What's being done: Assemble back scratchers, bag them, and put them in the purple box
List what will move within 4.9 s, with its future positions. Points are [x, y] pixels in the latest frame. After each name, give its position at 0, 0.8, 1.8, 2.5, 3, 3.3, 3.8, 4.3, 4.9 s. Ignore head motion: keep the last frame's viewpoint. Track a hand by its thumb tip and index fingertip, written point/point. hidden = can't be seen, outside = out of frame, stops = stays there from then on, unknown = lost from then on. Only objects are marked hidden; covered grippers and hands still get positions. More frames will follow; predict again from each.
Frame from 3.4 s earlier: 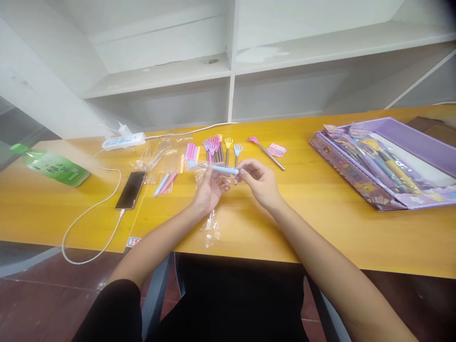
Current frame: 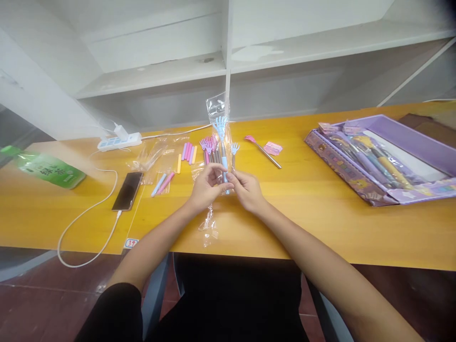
blue back scratcher: [224, 155] [238, 174] [223, 193] [225, 193] [226, 192] [226, 192] [222, 198] [222, 195] [232, 213]
clear plastic bag: [222, 145] [236, 164] [220, 186] [222, 187] [223, 185] [223, 186] [219, 193] [220, 190] [229, 207]
left hand: [235, 188]/[225, 172] [236, 194]/[233, 186] [204, 162]/[202, 147] [199, 164]/[206, 153] [199, 157]/[202, 152] [199, 155]/[199, 156] [190, 154]/[193, 158] [201, 155]/[207, 153] [216, 171]/[218, 157]
right hand: [227, 174]/[235, 188] [236, 164]/[235, 176] [215, 190]/[225, 197] [216, 190]/[225, 197] [218, 188]/[228, 196] [218, 189]/[227, 196] [214, 197]/[222, 203] [214, 193]/[224, 201] [277, 141]/[280, 145]

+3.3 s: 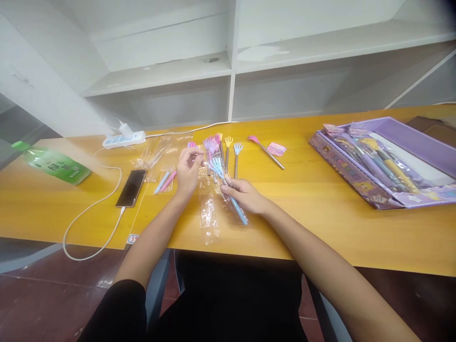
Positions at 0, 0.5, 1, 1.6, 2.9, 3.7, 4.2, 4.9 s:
blue back scratcher: [229, 191] [224, 197] [224, 194] [234, 212] [239, 222] [242, 227] stops
clear plastic bag: [226, 185] [221, 192] [222, 189] [231, 206] [237, 216] [238, 220] stops
pink label card: [276, 148] [276, 148] [276, 148] [275, 147] [303, 130] [234, 162] [235, 168] [230, 175]
left hand: [203, 154]/[203, 154] [193, 152]/[196, 156] [204, 154]/[210, 152] [219, 170]/[221, 156] [228, 179]/[230, 160] [215, 166]/[230, 164] [220, 165]/[232, 166] [217, 163]/[232, 168]
right hand: [220, 187]/[229, 195] [216, 195]/[224, 202] [216, 192]/[226, 200] [280, 142]/[283, 146] [305, 130]/[298, 139] [237, 159]/[243, 162] [236, 165]/[235, 163] [233, 173]/[230, 175]

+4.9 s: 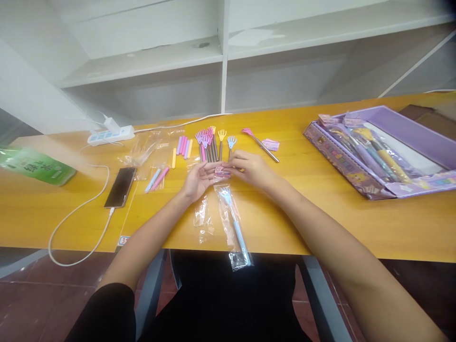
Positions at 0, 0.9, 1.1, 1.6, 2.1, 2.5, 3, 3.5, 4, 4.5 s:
blue back scratcher: [236, 226] [235, 221] [235, 219] [218, 218] [212, 220] [212, 219] [217, 216] [225, 191] [322, 143] [375, 153]
clear plastic bag: [232, 220] [231, 215] [232, 214] [215, 213] [209, 215] [209, 214] [215, 211] [220, 187] [314, 136] [368, 148]
pink label card: [222, 172] [222, 171] [223, 170] [219, 172] [220, 170] [219, 170] [220, 168] [200, 153] [292, 111] [345, 120]
left hand: [209, 159]/[225, 163] [207, 160]/[222, 155] [222, 173]/[222, 152] [217, 167]/[216, 162] unknown
right hand: [226, 169]/[223, 171] [224, 162]/[224, 156] [222, 162]/[222, 159] [223, 167]/[221, 169] [224, 174]/[226, 178] [218, 175]/[222, 167] [226, 170]/[224, 165] [218, 186]/[228, 189] [331, 164]/[322, 161] [380, 146]/[381, 153]

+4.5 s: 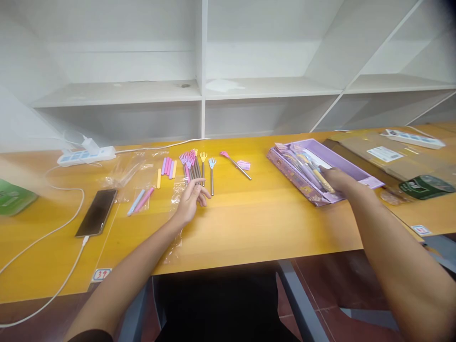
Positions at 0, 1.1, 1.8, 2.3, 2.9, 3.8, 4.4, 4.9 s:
clear plastic bag: [175, 237] [176, 219] [200, 213] [219, 200] [214, 193] [211, 191] [207, 195] [189, 179]
left hand: [202, 185]/[206, 183] [179, 178]/[173, 174] [185, 171]/[179, 180] [209, 193]/[199, 175] [215, 203]/[219, 188] [218, 203]/[215, 182] [210, 199]/[213, 178] [197, 191]/[195, 167]
right hand: [318, 168]/[319, 173] [228, 186]/[223, 188] [219, 192]/[216, 198] [214, 195]/[218, 202] [215, 192]/[212, 195] [214, 194]/[214, 198] [214, 203]/[217, 210] [216, 200]/[218, 205]

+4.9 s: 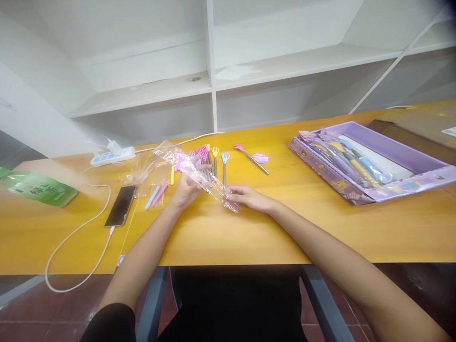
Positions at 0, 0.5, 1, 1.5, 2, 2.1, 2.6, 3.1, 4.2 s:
clear plastic bag: [196, 175] [193, 177] [188, 179] [180, 180] stops
pink telescopic back scratcher: [252, 160] [252, 160] [250, 159] [258, 148] [255, 148] [253, 150] [272, 156] [266, 164] [250, 168]
pink handle sleeve: [198, 172] [198, 172] [198, 172] [199, 172] [196, 173] [197, 172] [219, 175] [223, 181] [216, 180]
left hand: [204, 186]/[204, 162] [205, 180]/[198, 178] [181, 172]/[185, 168] [201, 177]/[198, 173] [198, 178]/[195, 180] [195, 178]/[193, 180] [210, 179]/[208, 189] [214, 184]/[213, 190] [212, 184]/[216, 182]
right hand: [226, 196]/[229, 201] [252, 172]/[247, 171] [259, 169]/[260, 169] [256, 170]/[259, 169] [250, 170]/[255, 172] [248, 171]/[254, 173] [254, 161]/[254, 169] [249, 168]/[247, 171] [264, 155]/[247, 164]

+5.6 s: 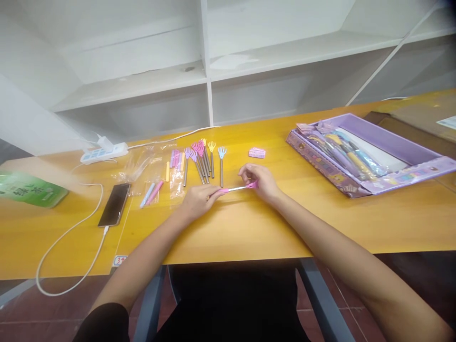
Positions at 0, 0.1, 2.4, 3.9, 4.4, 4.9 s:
pink telescopic back scratcher: [238, 188] [238, 190] [248, 192] [247, 189] [270, 208] [265, 199]
left hand: [224, 194]/[226, 191] [225, 195]/[227, 192] [160, 208]/[156, 210] [179, 204]/[172, 208] [157, 217]/[149, 222] [158, 215]/[150, 222]
right hand: [245, 165]/[240, 176] [243, 167]/[239, 177] [348, 165]/[343, 186] [324, 190]/[306, 181] [381, 198]/[374, 189] unknown

